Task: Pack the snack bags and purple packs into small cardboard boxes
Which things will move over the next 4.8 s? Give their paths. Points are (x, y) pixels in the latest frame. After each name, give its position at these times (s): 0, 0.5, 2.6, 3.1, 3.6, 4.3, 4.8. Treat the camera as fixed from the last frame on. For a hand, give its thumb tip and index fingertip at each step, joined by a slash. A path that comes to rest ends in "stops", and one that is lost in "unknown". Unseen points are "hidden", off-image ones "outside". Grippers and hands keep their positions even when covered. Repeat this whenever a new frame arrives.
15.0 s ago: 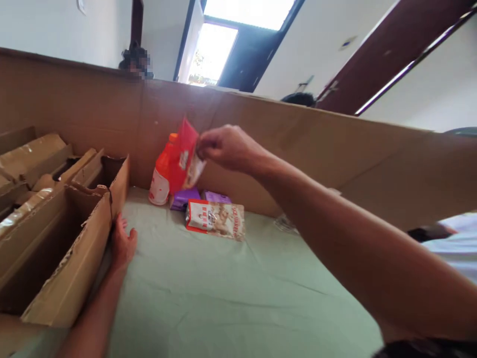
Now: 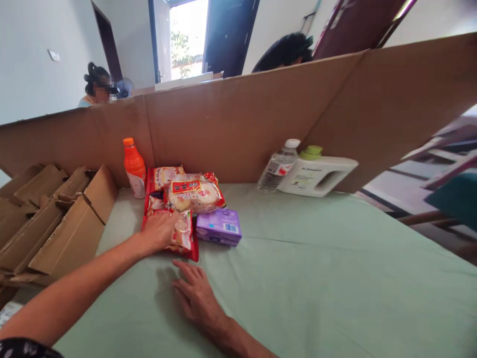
small cardboard box: (66, 242) (66, 242) hidden hidden (155, 306) (155, 291) (154, 292)
large clear and red rice cracker bag: (194, 193) (194, 193) (194, 193) (194, 198) (203, 251) (154, 291) (153, 287)
pink and red snack bag: (175, 230) (156, 227) stops
left hand: (170, 231)/(178, 220) (88, 239)/(84, 216) unknown
right hand: (181, 290)/(172, 288) (180, 288)/(173, 289) (226, 191)/(229, 192) (210, 188)/(218, 186) (241, 222)/(245, 194) (212, 287)/(198, 261) (195, 296)/(190, 297)

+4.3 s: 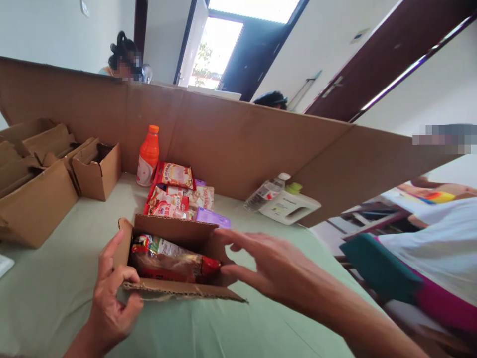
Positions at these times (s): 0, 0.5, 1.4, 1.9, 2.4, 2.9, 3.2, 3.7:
large clear and red rice cracker bag: (173, 261) (165, 259) (177, 247) (177, 247) (177, 247) (177, 247) (177, 247) hidden
left hand: (131, 282)/(137, 287) (133, 283)/(138, 287) (138, 267)/(126, 239) (138, 259)/(128, 233) (138, 266)/(131, 240) (137, 258)/(138, 244) (137, 254)/(138, 233) (136, 256)/(151, 248)
right hand: (225, 265)/(212, 244) (199, 273)/(195, 273) (213, 285)/(206, 254) (207, 259)/(214, 220) (177, 276)/(178, 271) (195, 258)/(193, 220) (194, 257)/(188, 226) (182, 299)/(167, 240)

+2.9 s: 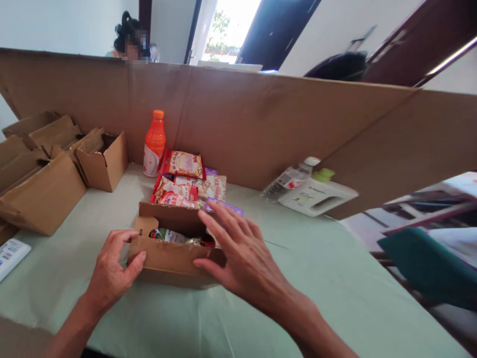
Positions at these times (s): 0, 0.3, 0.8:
left hand: (138, 247)/(138, 234) (138, 244)/(138, 223) (137, 246)/(152, 238)
right hand: (198, 248)/(195, 210) (197, 248)/(190, 217) (184, 289)/(170, 230)

